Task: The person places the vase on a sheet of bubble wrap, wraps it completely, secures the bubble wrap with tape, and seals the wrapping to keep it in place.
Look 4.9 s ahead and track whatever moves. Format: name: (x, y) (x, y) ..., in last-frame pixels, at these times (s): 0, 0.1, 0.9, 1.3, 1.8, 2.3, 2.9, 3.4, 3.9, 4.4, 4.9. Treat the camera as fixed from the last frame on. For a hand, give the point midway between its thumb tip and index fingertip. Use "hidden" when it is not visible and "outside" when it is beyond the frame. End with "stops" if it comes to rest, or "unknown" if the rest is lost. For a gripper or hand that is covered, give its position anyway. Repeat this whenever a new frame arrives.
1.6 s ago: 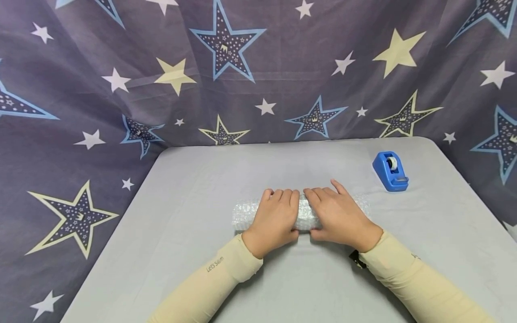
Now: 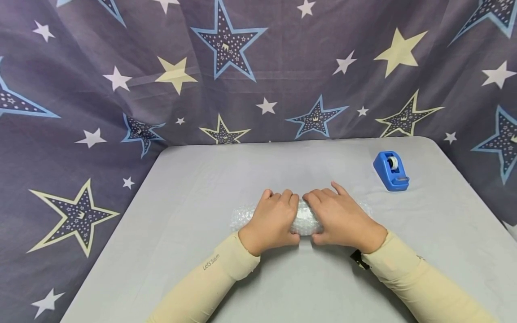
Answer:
right hand: (302, 216) (301, 215) (301, 211) (300, 210) (297, 204) (297, 201) (298, 196) (296, 203) (300, 208) (302, 210) (303, 218)

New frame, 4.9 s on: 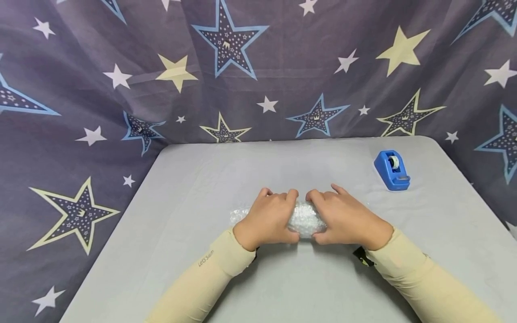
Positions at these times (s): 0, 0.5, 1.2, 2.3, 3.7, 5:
bubble-wrapped vase: (303, 221) (303, 217) (303, 213) (303, 207) (304, 199) (305, 195)
left hand: (287, 219) (288, 216) (287, 210) (287, 202) (290, 193) (292, 193)
right hand: (304, 217) (302, 214) (304, 209) (301, 202) (304, 193) (342, 168)

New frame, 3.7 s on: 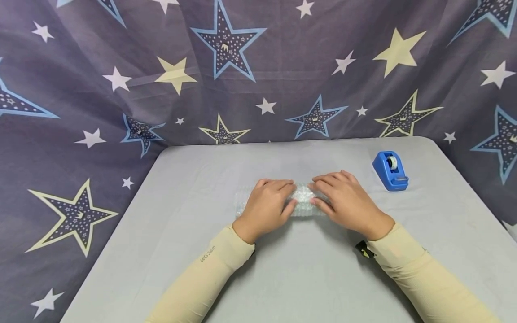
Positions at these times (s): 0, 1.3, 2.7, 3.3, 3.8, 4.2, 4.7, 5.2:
piece of clear tape: hidden hidden hidden hidden hidden hidden (403, 183) (364, 168)
right hand: (303, 193) (341, 168) (389, 171) (390, 173) (393, 177) (393, 178) (401, 178) (357, 166)

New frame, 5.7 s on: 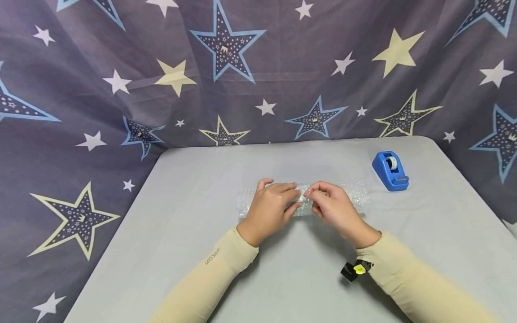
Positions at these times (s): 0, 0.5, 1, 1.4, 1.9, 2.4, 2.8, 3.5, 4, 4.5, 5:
left hand: (294, 198) (294, 198) (294, 198) (294, 199) (295, 200) (294, 199) (293, 198) (293, 200) (294, 198) (286, 185) (283, 197)
right hand: (301, 195) (301, 199) (303, 195) (299, 196) (301, 199) (303, 203) (306, 208) (309, 216) (311, 227) (310, 212) (312, 199)

